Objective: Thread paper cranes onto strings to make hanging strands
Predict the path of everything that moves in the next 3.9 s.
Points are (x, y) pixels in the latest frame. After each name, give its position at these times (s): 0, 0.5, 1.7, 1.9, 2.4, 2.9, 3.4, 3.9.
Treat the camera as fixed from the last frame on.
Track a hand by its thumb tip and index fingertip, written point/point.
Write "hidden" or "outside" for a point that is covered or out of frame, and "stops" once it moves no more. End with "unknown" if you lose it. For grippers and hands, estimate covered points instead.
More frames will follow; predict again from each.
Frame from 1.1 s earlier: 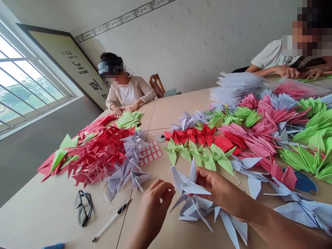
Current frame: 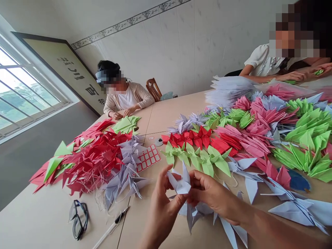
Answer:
strand of pale blue paper cranes: (195, 203) (195, 198) (201, 201) (199, 203) (195, 200) stops
left hand: (185, 186)/(172, 167) (157, 182)/(164, 170) (177, 190)/(174, 176) (180, 192)/(177, 177) (177, 188)/(179, 190) (178, 190)/(180, 191) (173, 187)/(173, 193) (174, 186)/(174, 189)
right hand: (182, 189)/(181, 186) (190, 175)/(189, 175) (199, 167)/(193, 157) (189, 188)/(185, 182) (192, 182)/(194, 189) (191, 184)/(191, 189) (191, 184)/(192, 191) (193, 184)/(194, 192)

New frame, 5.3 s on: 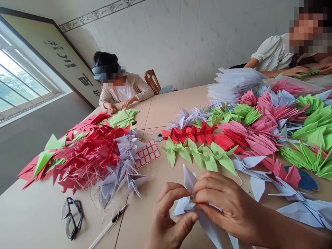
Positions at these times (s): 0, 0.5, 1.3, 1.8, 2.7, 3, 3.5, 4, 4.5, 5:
strand of pale blue paper cranes: (200, 210) (201, 204) (203, 198) (204, 198) (203, 195) (201, 199) (201, 205) (202, 209) (199, 214) (199, 214)
left hand: (196, 211)/(195, 201) (174, 185)/(175, 192) (172, 178)/(172, 180) (162, 170)/(167, 167) (170, 176)/(167, 163) (177, 179)/(165, 163) (180, 182)/(169, 163) (178, 181)/(169, 164) (174, 179)/(167, 165) (177, 182)/(165, 162)
right hand: (197, 199)/(195, 210) (197, 180)/(199, 187) (206, 164)/(199, 159) (195, 175)/(192, 171) (194, 174)/(200, 184) (192, 184)/(195, 192) (190, 189)/(187, 188) (194, 201)/(187, 196) (198, 215)/(180, 179) (192, 210)/(181, 186)

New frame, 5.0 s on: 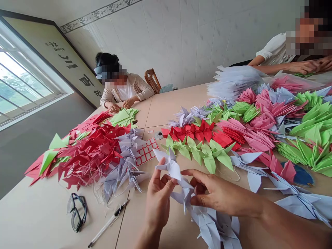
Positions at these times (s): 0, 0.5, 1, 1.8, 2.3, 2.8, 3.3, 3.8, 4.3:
strand of pale blue paper cranes: (196, 206) (192, 195) (191, 200) (195, 191) (194, 189) (192, 191) (190, 189) (190, 189) (192, 192)
left hand: (175, 177)/(164, 158) (157, 172)/(161, 160) (156, 175)/(161, 162) (152, 171)/(150, 165) (164, 180)/(160, 162) (156, 181)/(157, 171) (164, 186)/(165, 174) (171, 186)/(172, 175) (165, 177)/(165, 166)
right hand: (189, 202)/(179, 181) (189, 193)/(190, 193) (196, 197)/(191, 201) (194, 175)/(191, 172) (199, 174)/(198, 175) (193, 177)/(198, 182) (192, 183)/(195, 188) (191, 185)/(190, 177) (195, 180)/(189, 183)

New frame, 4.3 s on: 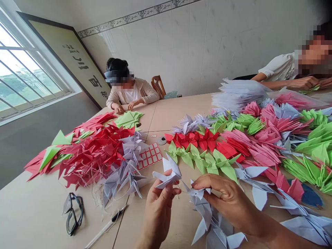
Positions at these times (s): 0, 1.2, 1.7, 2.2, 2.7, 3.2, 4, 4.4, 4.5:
strand of pale blue paper cranes: (197, 203) (198, 205) (198, 203) (198, 206) (200, 205) (198, 207) (198, 205) (193, 197) (193, 195)
left hand: (170, 184)/(170, 173) (191, 195)/(191, 188) (206, 213)/(198, 189) (195, 198)/(196, 196) (201, 206)/(198, 208) (210, 222)/(204, 229) (174, 178)/(176, 178) (168, 179)/(171, 179) (169, 179)/(172, 180)
right hand: (200, 189)/(193, 193) (194, 203)/(188, 206) (194, 195)/(190, 199) (193, 197)/(191, 181) (194, 210)/(204, 209) (200, 220)/(203, 222) (201, 189)/(200, 182) (205, 180)/(214, 190) (207, 178)/(215, 189)

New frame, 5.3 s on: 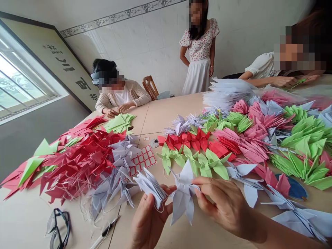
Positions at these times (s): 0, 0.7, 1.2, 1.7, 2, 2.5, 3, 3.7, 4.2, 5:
strand of pale blue paper cranes: (174, 192) (174, 207) (173, 217) (175, 219) (180, 222) (175, 217) (173, 219) (176, 215) (179, 214) (177, 211)
left hand: (154, 192)/(160, 190) (150, 199)/(156, 210) (152, 196)/(158, 209) (156, 196)/(164, 208) (165, 200)/(175, 217) (158, 187)/(165, 202) (160, 187)/(170, 207) (159, 187)/(171, 192) (158, 186)/(161, 186) (163, 187)/(166, 188)
right hand: (199, 191)/(197, 199) (200, 191)/(189, 180) (191, 228)/(180, 207) (190, 202)/(194, 210) (192, 189)/(195, 200) (196, 205)/(184, 196) (185, 238)/(185, 226) (190, 242)/(187, 224) (194, 225)/(194, 217) (189, 222)/(187, 218)

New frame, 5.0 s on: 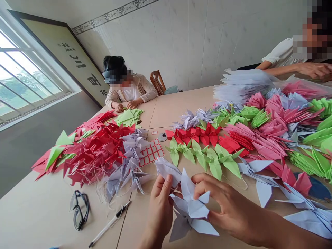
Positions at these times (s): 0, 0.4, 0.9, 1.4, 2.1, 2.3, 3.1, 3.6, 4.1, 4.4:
strand of pale blue paper cranes: (187, 199) (187, 197) (187, 196) (188, 201) (195, 197) (195, 196) (196, 200) (188, 196) (185, 196) (183, 190)
left hand: (173, 176)/(175, 178) (173, 177)/(173, 179) (173, 177)/(178, 178) (175, 179)/(179, 185) (189, 197)/(199, 194) (203, 207)/(201, 197) (200, 199)/(205, 205) (181, 177)/(185, 185) (176, 175)/(183, 185) (165, 173)/(172, 179)
right hand: (199, 210)/(197, 206) (195, 203)/(192, 191) (194, 192)/(193, 190) (203, 194)/(200, 205) (194, 190)/(196, 195) (195, 189)/(195, 188) (194, 191)/(206, 204) (211, 215)/(202, 205) (198, 204)/(195, 206) (199, 195)/(198, 203)

